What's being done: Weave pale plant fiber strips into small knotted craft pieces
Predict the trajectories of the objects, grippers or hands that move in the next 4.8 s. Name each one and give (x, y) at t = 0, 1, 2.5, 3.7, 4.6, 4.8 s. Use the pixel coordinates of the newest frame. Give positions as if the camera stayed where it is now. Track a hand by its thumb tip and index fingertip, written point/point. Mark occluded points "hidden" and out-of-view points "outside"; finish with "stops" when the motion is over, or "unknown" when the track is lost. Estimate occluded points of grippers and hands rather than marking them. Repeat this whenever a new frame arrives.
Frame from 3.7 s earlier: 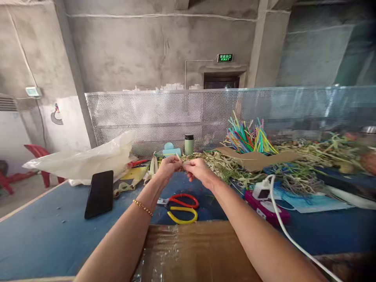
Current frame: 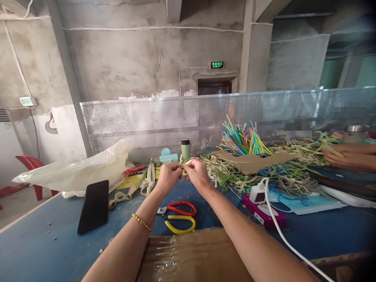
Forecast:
left hand: (180, 172)/(184, 176) (182, 171)/(182, 167) (186, 170)/(184, 172) (186, 174)/(185, 176) (184, 174)/(180, 179) (186, 174)/(186, 172)

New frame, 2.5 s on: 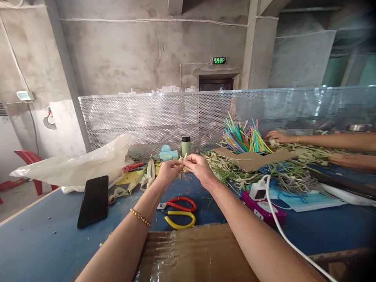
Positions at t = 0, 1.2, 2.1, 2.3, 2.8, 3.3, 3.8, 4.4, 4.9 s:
knotted pale plant fiber strips: (183, 164) (186, 167) (182, 167) (183, 164) (183, 162) (184, 162) (183, 164) (182, 166) (177, 159)
left hand: (186, 166)/(184, 169) (186, 170)/(185, 172) (184, 170)/(181, 175) (187, 170)/(187, 168) (185, 164)/(184, 164) (188, 168)/(185, 169) (187, 168)/(185, 165) (184, 166)/(182, 168) (180, 159)/(178, 159)

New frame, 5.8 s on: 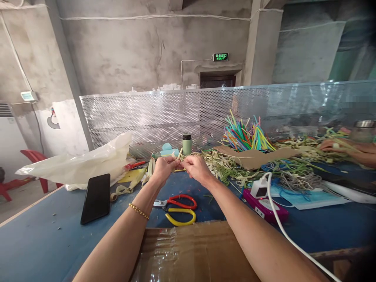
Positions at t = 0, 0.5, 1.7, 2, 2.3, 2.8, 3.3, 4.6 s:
right hand: (183, 163)/(186, 169) (183, 165)/(187, 170) (184, 158)/(185, 161) (185, 158)/(187, 161) (186, 158)/(187, 161) (184, 160)/(184, 164) (183, 158)/(183, 165) (179, 159)/(179, 159)

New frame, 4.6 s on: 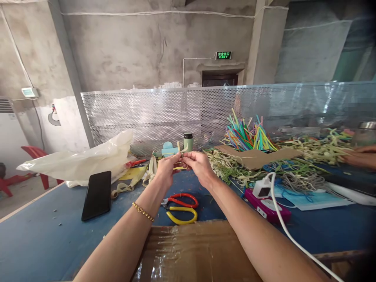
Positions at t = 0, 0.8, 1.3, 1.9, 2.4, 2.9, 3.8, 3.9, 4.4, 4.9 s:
left hand: (184, 152)/(183, 158) (185, 156)/(184, 158) (183, 155)/(183, 157) (186, 156)/(185, 153) (188, 154)/(188, 153) (188, 155)/(186, 157) (179, 158)/(178, 158) (181, 159)/(180, 160) (191, 162)/(189, 161) (193, 159)/(189, 165)
right hand: (181, 158)/(181, 158) (184, 154)/(186, 158) (187, 153)/(188, 158) (183, 155)/(184, 156) (187, 153)/(188, 157) (184, 155)/(186, 160) (188, 155)/(184, 153) (183, 157)/(181, 157) (186, 153)/(187, 155) (186, 153)/(188, 154)

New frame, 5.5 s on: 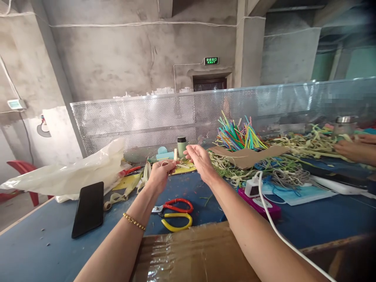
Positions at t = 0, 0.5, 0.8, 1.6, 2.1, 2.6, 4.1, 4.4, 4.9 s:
knotted pale plant fiber strips: (175, 158) (179, 162) (179, 165) (178, 163) (177, 163) (176, 164) (172, 167) stops
right hand: (186, 147)/(185, 150) (178, 159)/(183, 164) (180, 157)/(183, 166) (177, 163)/(178, 164) (177, 163)/(178, 165) (175, 162)/(179, 166) (174, 163)/(175, 166) stops

